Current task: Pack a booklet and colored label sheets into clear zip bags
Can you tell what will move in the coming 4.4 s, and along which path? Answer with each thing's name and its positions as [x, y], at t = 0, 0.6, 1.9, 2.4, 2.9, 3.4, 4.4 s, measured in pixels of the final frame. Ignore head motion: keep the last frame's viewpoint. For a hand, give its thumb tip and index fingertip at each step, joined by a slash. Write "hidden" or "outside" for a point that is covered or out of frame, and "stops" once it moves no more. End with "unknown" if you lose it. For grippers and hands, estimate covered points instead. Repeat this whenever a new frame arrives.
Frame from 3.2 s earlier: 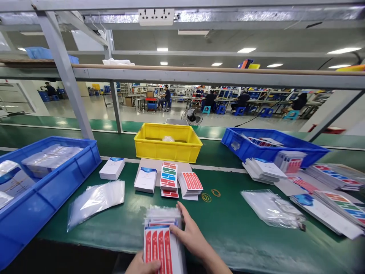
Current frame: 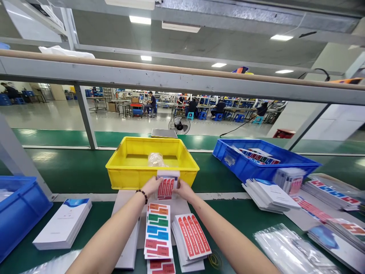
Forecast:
white and blue booklet: [129, 244] [129, 244] [129, 244] [129, 244] [129, 244] [129, 244] [118, 244]
left hand: [164, 178]/[163, 178] [94, 233]/[99, 231] outside outside outside outside outside
right hand: [172, 184]/[172, 183] [188, 250]/[184, 251] outside outside outside outside [124, 264]/[123, 263]

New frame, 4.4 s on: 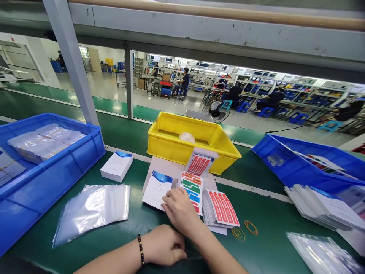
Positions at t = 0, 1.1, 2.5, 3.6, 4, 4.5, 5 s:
clear zip bag: [174, 264] [224, 257] stops
white and blue booklet: [157, 190] [187, 230] [193, 238] [188, 240] [189, 239] hidden hidden
multicolored label sheet: [192, 191] [191, 190] [185, 236] [183, 238] [183, 238] [180, 232] [178, 234]
red label sheet: [223, 208] hidden [221, 202] [223, 204] [223, 205] [226, 206] [180, 226]
left hand: [185, 257]/[184, 260] [187, 230]/[192, 216] [191, 225]/[188, 232] [189, 223]/[186, 231] [190, 223]/[185, 230] [184, 214]/[185, 220] [180, 211]/[189, 217]
right hand: [163, 203]/[162, 202] [204, 191]/[201, 185] [217, 205]/[226, 202] [218, 214]/[225, 214] [228, 220]/[225, 214] [238, 216]/[226, 205] [191, 244]/[184, 243]

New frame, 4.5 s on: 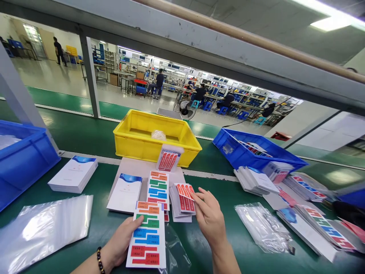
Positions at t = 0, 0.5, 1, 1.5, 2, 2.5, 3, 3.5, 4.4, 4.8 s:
clear zip bag: [174, 251] [174, 251] [174, 251] [155, 259] [157, 260] [151, 255] [152, 261] [143, 268] [146, 264] [145, 264]
multicolored label sheet: [147, 234] [144, 237] [149, 244] [162, 211] [163, 217] [150, 260] [150, 267] [141, 273] [145, 269] [144, 268]
red label sheet: [186, 198] [144, 229] [150, 243] [162, 211] [164, 215] [151, 252] [150, 260] [142, 269] stops
left hand: [148, 215]/[151, 221] [144, 213]/[154, 217] [150, 228]/[157, 231] [152, 240]/[153, 252] [151, 238]/[149, 249] [150, 228]/[149, 237] [149, 223]/[143, 234] [149, 224]/[144, 235] [151, 227]/[145, 231] [149, 227]/[145, 234]
right hand: [196, 205]/[187, 197] [154, 245]/[147, 247] [165, 220]/[160, 210] [176, 203]/[174, 198] [175, 206]/[175, 199] [161, 227]/[156, 228] [161, 232]/[154, 234] [155, 250]/[145, 245] [159, 234]/[156, 228] [156, 228]/[158, 235]

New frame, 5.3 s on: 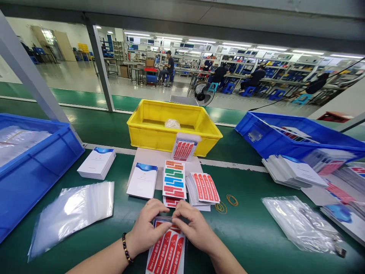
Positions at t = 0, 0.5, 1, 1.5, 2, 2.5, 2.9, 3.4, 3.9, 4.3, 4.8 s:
clear zip bag: hidden [71, 218] [78, 211] [160, 223] [160, 223] [171, 229] [168, 232] [168, 235] [168, 243] [191, 240] [191, 240]
white and blue booklet: [143, 180] [143, 180] [143, 180] [143, 180] [143, 180] [143, 180] [143, 180] [143, 180] [142, 180] [151, 191] [163, 219]
left hand: [169, 222]/[170, 216] [127, 202]/[127, 213] [73, 217]/[62, 226] [159, 221]/[153, 232] [170, 208]/[163, 218] [167, 216]/[159, 224] [162, 203]/[159, 214] [160, 218]/[158, 225] [162, 241]/[159, 249] [138, 197]/[169, 210] [159, 215]/[168, 202]
right hand: [174, 218]/[174, 223] [183, 207]/[182, 212] [180, 213]/[179, 217] [168, 218]/[159, 206] [168, 219]/[167, 221] [175, 210]/[179, 221] [175, 218]/[166, 218] [178, 214]/[178, 221] [145, 198]/[144, 189] [169, 193]/[160, 191] [181, 194]/[177, 183]

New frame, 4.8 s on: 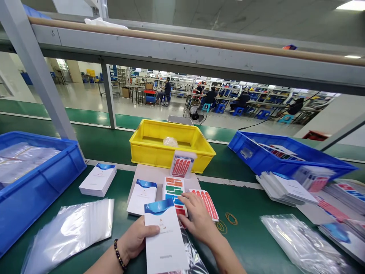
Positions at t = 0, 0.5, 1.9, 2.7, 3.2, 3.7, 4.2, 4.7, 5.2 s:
clear zip bag: [193, 259] [193, 259] [193, 259] [193, 259] [193, 259] [193, 259] [193, 259] [193, 259] [171, 255]
multicolored label sheet: [175, 193] [180, 188] [164, 234] [164, 234] [164, 235] [162, 234] [165, 234] [169, 246] [185, 210]
red label sheet: [206, 203] [206, 203] [202, 202] [202, 204] [202, 203] [171, 223] [166, 229] [169, 247] [181, 211]
left hand: [162, 231]/[169, 219] [163, 221]/[173, 227] [165, 221]/[168, 221] [167, 221]/[169, 222] [168, 223]/[169, 223] [159, 209]/[171, 216] [168, 226]/[174, 227] [173, 237]/[179, 238] [164, 248]/[166, 257]
right hand: [182, 211]/[177, 200] [191, 206]/[183, 201] [207, 207]/[206, 215] [203, 216]/[199, 214] [207, 216]/[198, 213] [179, 240]/[169, 232] [164, 254]/[162, 240] [179, 223]/[175, 210] [200, 204]/[202, 202]

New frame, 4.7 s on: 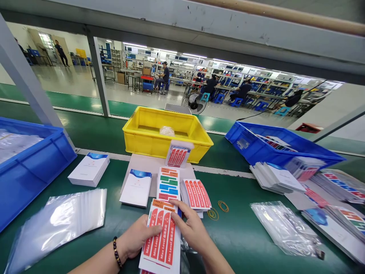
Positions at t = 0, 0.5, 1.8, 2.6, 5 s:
clear zip bag: [188, 260] [161, 249] [164, 247] [162, 251] hidden
multicolored label sheet: [161, 236] [178, 200] [160, 254] [159, 258] hidden
red label sheet: [161, 236] [175, 200] [160, 260] [158, 263] hidden
left hand: [165, 228]/[172, 227] [156, 237]/[158, 245] [162, 222]/[156, 225] [163, 225]/[159, 230] [161, 211]/[158, 226]
right hand: [172, 213]/[168, 200] [194, 194]/[196, 192] [173, 226]/[166, 215] [166, 226]/[166, 233] unknown

